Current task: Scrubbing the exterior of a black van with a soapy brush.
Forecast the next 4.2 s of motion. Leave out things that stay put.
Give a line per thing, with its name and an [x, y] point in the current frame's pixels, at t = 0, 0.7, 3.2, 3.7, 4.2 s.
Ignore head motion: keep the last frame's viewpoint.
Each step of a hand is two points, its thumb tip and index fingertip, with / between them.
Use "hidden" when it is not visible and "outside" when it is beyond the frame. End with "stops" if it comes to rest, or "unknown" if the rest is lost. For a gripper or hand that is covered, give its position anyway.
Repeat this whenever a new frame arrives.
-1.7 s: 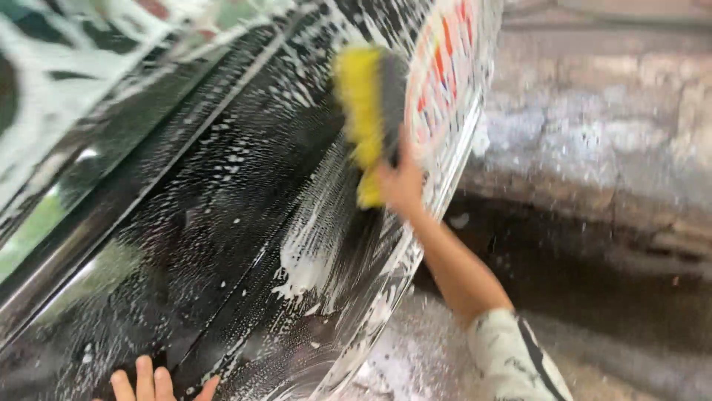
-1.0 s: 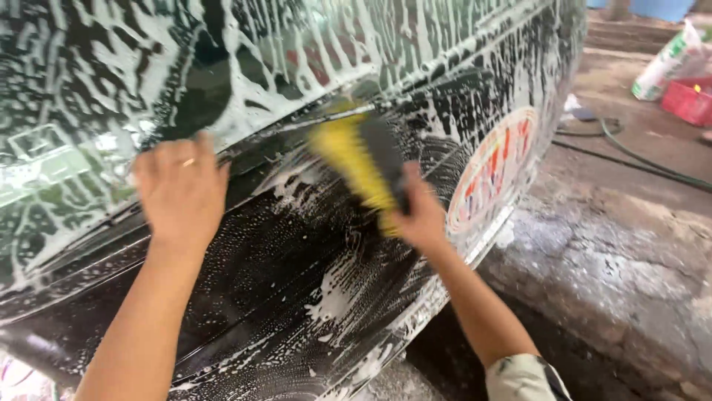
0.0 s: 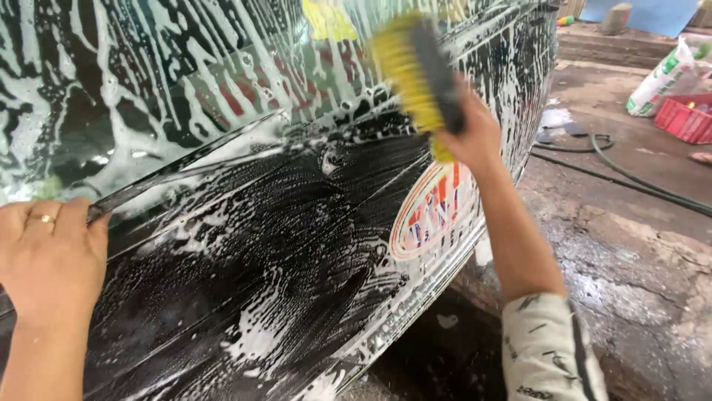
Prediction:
yellow-bristled scrub brush: [421, 82] [392, 178] [477, 249] [475, 234] [459, 151]
left hand: [99, 221]/[82, 218] [375, 158]/[376, 119] unknown
right hand: [436, 133]/[455, 77] [412, 208]/[427, 181] [472, 250]/[478, 256] [469, 242]/[483, 243] [468, 177]/[487, 157]

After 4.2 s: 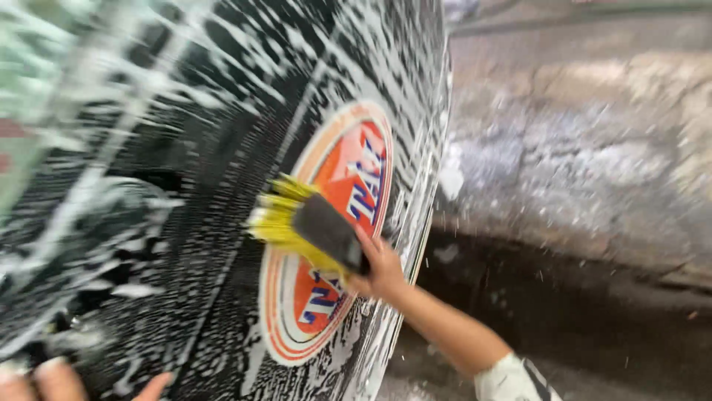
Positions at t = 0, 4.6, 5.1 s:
yellow-bristled scrub brush: [311, 231] [390, 10] outside
right hand: [348, 265]/[363, 218] [398, 21]/[406, 7] outside

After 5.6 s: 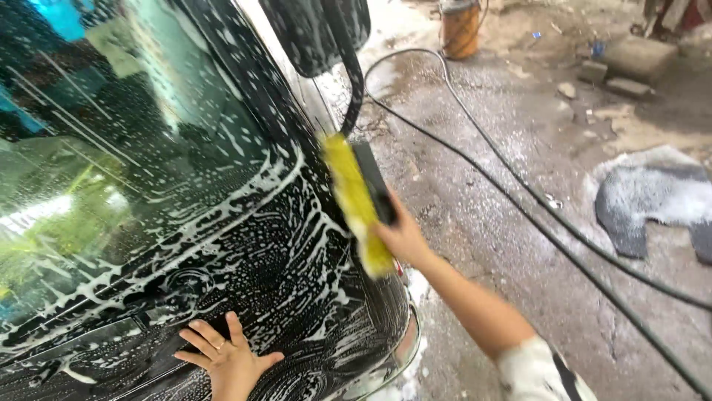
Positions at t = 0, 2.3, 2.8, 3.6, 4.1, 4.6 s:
yellow-bristled scrub brush: [360, 200] [397, 274] [380, 230] [344, 214] [309, 81] [297, 59]
right hand: [374, 229]/[388, 189] [402, 276]/[409, 276] [388, 244]/[396, 230] [372, 226]/[368, 195] [326, 106]/[320, 81] [306, 72]/[306, 62]

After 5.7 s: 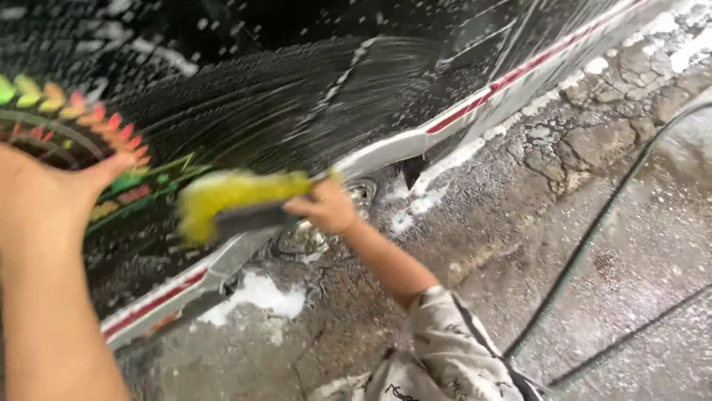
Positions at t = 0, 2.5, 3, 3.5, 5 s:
yellow-bristled scrub brush: [251, 206] [499, 121] [518, 101] [466, 172] [252, 284]
right hand: [308, 214]/[302, 195] [505, 122]/[502, 126] [503, 109]/[510, 117] [460, 190]/[478, 183] [256, 283]/[244, 279]

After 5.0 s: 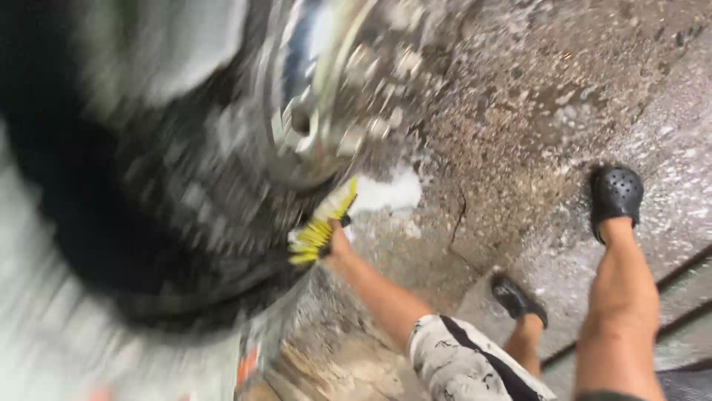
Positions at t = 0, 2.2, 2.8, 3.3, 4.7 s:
yellow-bristled scrub brush: [325, 223] [363, 200] [344, 190] [375, 158] outside
left hand: [123, 345]/[40, 341] [186, 346]/[145, 364] [186, 329]/[136, 310] [187, 326]/[143, 307] [190, 306]/[160, 293]
right hand: [328, 219]/[311, 223] [373, 198]/[353, 206] [374, 229]/[377, 187] [377, 189]/[409, 151] [434, 60]/outside

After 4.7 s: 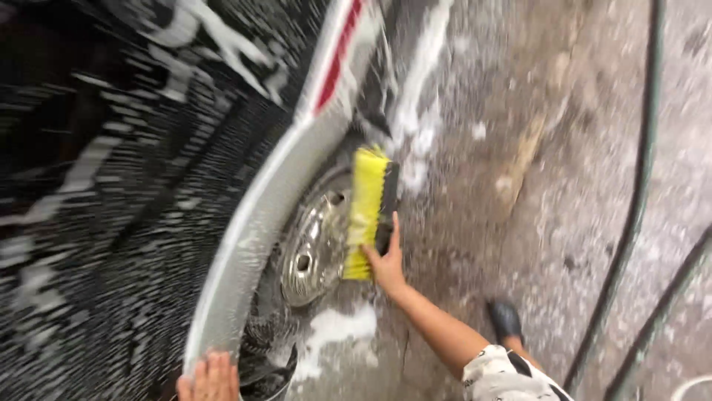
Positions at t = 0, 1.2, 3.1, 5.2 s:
yellow-bristled scrub brush: [372, 213] hidden [344, 2] outside
left hand: [230, 371]/[219, 357] outside outside unknown

